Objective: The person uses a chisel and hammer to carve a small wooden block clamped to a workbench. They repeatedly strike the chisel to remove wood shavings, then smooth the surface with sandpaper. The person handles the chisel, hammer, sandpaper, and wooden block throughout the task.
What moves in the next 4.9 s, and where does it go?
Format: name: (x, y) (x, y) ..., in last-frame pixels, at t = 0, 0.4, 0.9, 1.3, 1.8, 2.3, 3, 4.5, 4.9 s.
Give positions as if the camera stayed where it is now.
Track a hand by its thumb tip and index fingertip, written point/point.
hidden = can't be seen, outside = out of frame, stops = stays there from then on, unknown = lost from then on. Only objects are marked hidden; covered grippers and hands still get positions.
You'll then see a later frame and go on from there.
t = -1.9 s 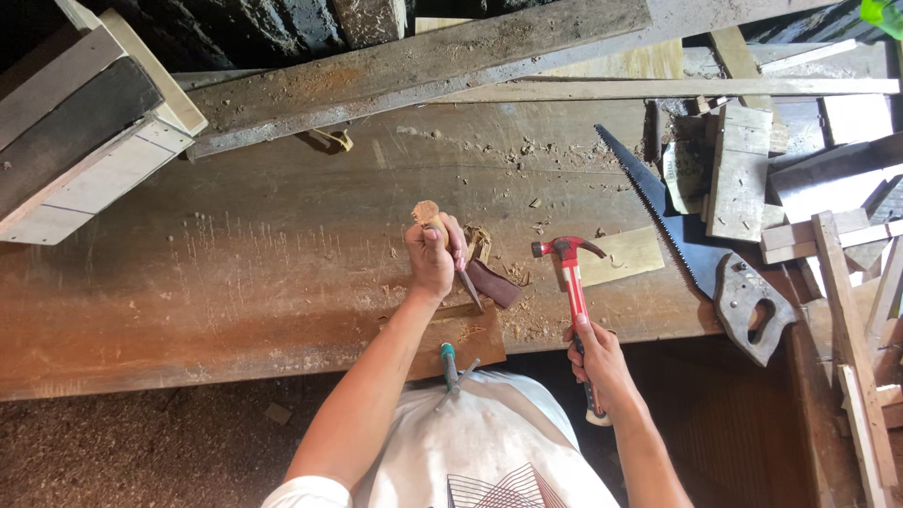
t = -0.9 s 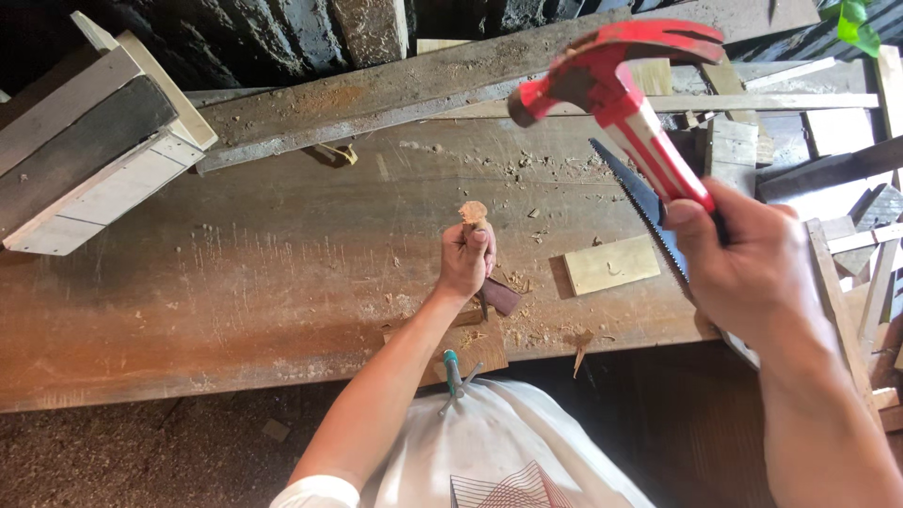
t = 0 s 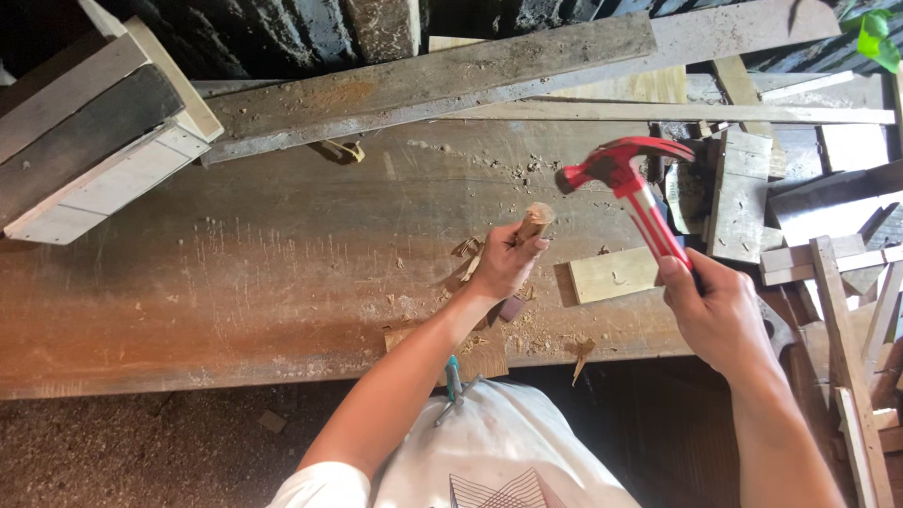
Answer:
wooden-handled chisel: (509, 260) (524, 259) (548, 261) (546, 262) (539, 267) (536, 266) (550, 268) stops
red claw hammer: (656, 233) (684, 250) (696, 251) (801, 238) (734, 236) (698, 257) (729, 261) (717, 258) (690, 268)
left hand: (542, 245)/(533, 257) (560, 245)/(546, 253) (592, 249)/(582, 247) (589, 253)/(577, 254) (587, 254)/(568, 261) (576, 253)/(561, 259) (590, 258)/(573, 264) (596, 261)/(589, 257) (596, 263)/(586, 262)
right hand: (667, 257)/(665, 280) (696, 283)/(700, 282) (707, 281)/(700, 299) (774, 279)/(750, 301) (732, 276)/(726, 291) (709, 283)/(707, 296) (732, 287)/(721, 302) (713, 292)/(707, 300) (706, 291)/(696, 299)

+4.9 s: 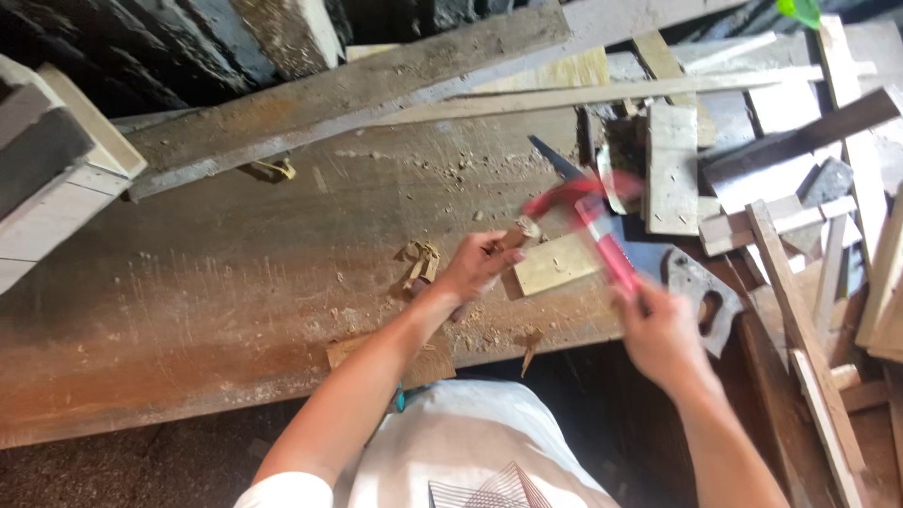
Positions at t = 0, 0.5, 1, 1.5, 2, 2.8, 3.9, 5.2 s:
wooden-handled chisel: (481, 265) (477, 264) (478, 265) (476, 267) (473, 267) (484, 273) (484, 278) (490, 286)
red claw hammer: (611, 254) (609, 249) (688, 227) (612, 257) (653, 223) (714, 222) (626, 284) (650, 254)
left hand: (521, 257)/(518, 257) (522, 253)/(514, 255) (517, 254)/(518, 250) (527, 261)/(523, 253) (515, 248)/(507, 252) (528, 251)/(512, 256) (538, 270)/(527, 261) (540, 277)/(534, 261)
right hand: (626, 276)/(621, 284) (619, 284)/(613, 302) (667, 262)/(656, 289) (628, 294)/(637, 291) (657, 256)/(650, 271) (692, 255)/(677, 285) (630, 305)/(626, 320) (649, 277)/(640, 308)

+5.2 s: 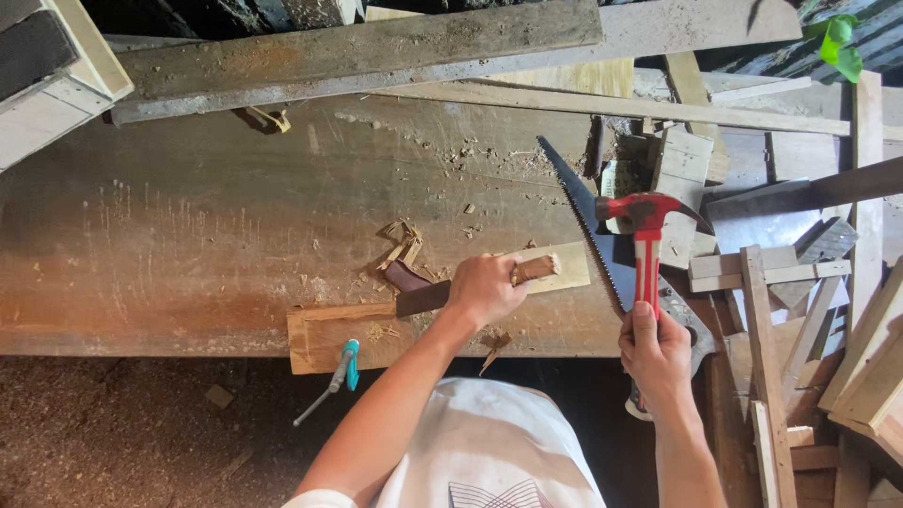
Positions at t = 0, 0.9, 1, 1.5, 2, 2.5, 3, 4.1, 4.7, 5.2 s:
wooden-handled chisel: (477, 285) (372, 241) (361, 242) (351, 245) (347, 264) (392, 243) (415, 241) (490, 280) (483, 276) (482, 274)
red claw hammer: (646, 282) (597, 289) (580, 286) (539, 281) (543, 275) (542, 244) (562, 191) (632, 251) (640, 286) (622, 300)
left hand: (529, 284)/(527, 267) (392, 206)/(380, 223) (374, 205)/(363, 221) (357, 206)/(347, 223) (349, 230)/(339, 249) (413, 214)/(405, 235) (443, 217)/(430, 238) (544, 281)/(535, 272) (529, 274)/(520, 272) (528, 269)/(520, 260)
right hand: (640, 306)/(624, 336) (595, 308)/(585, 335) (578, 308)/(570, 335) (541, 301)/(537, 328) (542, 292)/(538, 320) (543, 264)/(542, 292) (556, 224)/(570, 235) (634, 271)/(625, 299) (638, 308)/(628, 338) (630, 317)/(619, 337)

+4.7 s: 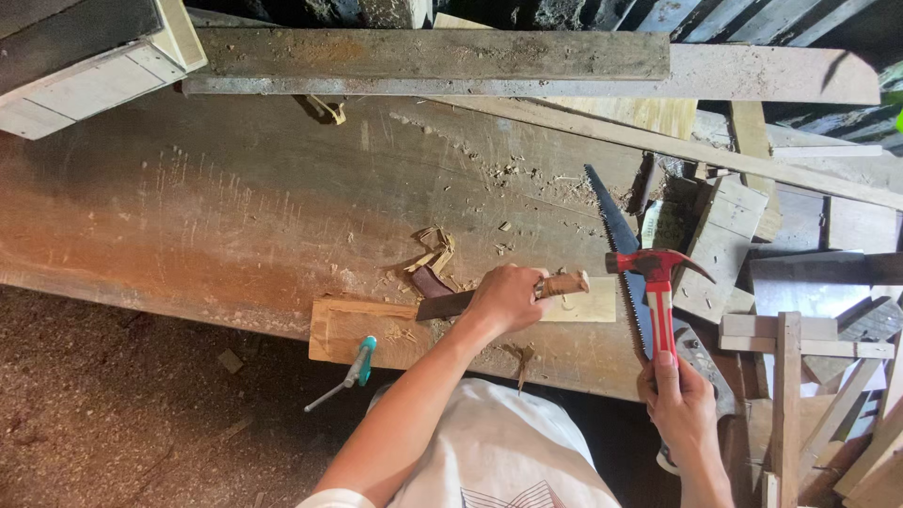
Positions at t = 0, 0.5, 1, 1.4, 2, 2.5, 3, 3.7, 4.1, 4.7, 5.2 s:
wooden-handled chisel: (502, 296) (502, 294) (501, 298) (503, 295) (433, 283) (503, 326) (412, 271) (400, 259) (452, 277) (488, 280) (505, 297)
red claw hammer: (662, 332) (641, 343) (640, 339) (659, 333) (631, 329) (628, 330) (590, 331) (553, 318) (612, 300) (636, 313) (649, 327)
left hand: (549, 302)/(541, 298) (549, 297)/(542, 286) (546, 309)/(535, 301) (559, 307)/(546, 291) (483, 289)/(473, 292) (547, 346)/(536, 334) (439, 238)/(428, 258) (420, 228)/(408, 248) (491, 256)/(484, 269) (532, 274)/(528, 265) (547, 305)/(537, 302)
right hand: (657, 353)/(643, 382) (647, 361)/(633, 380) (638, 357)/(626, 380) (641, 360)/(625, 381) (622, 352)/(607, 374) (624, 350)/(606, 373) (589, 349)/(577, 373) (551, 336)/(542, 361) (605, 321)/(588, 345) (636, 332)/(623, 357) (646, 348)/(633, 373)

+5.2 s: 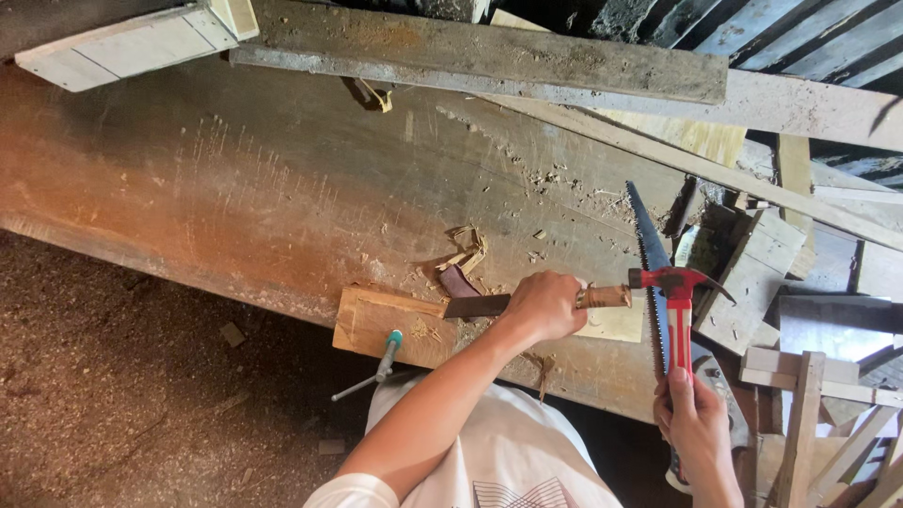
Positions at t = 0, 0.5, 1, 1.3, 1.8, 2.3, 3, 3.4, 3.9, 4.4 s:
wooden-handled chisel: (536, 302) (530, 304) (528, 304) (529, 302) (520, 309) (466, 298) (488, 302) (488, 296) (482, 299) (446, 299)
red claw hammer: (679, 347) (683, 351) (682, 361) (662, 367) (702, 368) (642, 370) (650, 364) (622, 365) (632, 365) (616, 372)
left hand: (579, 315)/(568, 311) (572, 309)/(567, 304) (570, 318)/(563, 315) (568, 312)/(561, 311) (566, 325)/(562, 316) (510, 307)/(505, 309) (530, 316)/(529, 308) (533, 311)/(533, 297) (526, 313)/(525, 304) (496, 312)/(487, 301)
right hand: (674, 368)/(658, 390) (681, 368)/(662, 392) (671, 379)/(651, 400) (658, 386)/(640, 406) (685, 392)/(661, 410) (636, 390)/(619, 411) (645, 383)/(631, 406) (628, 387)/(615, 405) (624, 384)/(609, 407) (608, 392)/(596, 415)

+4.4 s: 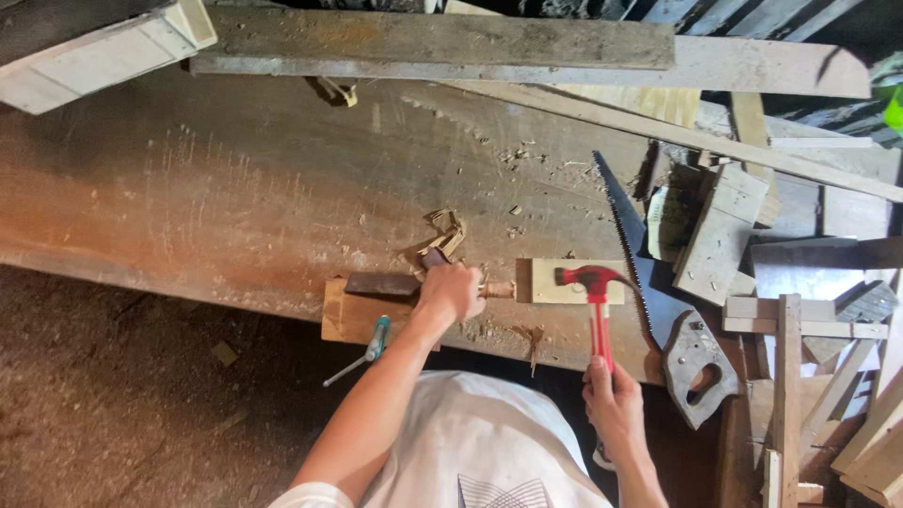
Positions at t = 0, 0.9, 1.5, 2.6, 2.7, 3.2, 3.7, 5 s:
wooden-handled chisel: (430, 288) (459, 295) (456, 286) (451, 283) (455, 284) (449, 285) (446, 286) (438, 285)
red claw hammer: (601, 339) (600, 327) (598, 327) (601, 320) (588, 327) (674, 322) (655, 329) (573, 342)
left hand: (481, 295)/(471, 286) (501, 303)/(498, 298) (487, 286)/(491, 291) (491, 286)/(483, 284) (486, 287)/(480, 289) (490, 286)/(484, 282) (481, 283)/(479, 282) (488, 292)/(481, 288)
right hand: (595, 359)/(586, 382) (600, 347)/(587, 372) (593, 348)/(582, 372) (588, 341)/(577, 365) (583, 342)/(574, 367) (662, 336)/(637, 351) (620, 347)/(603, 365) (575, 362)/(565, 384)

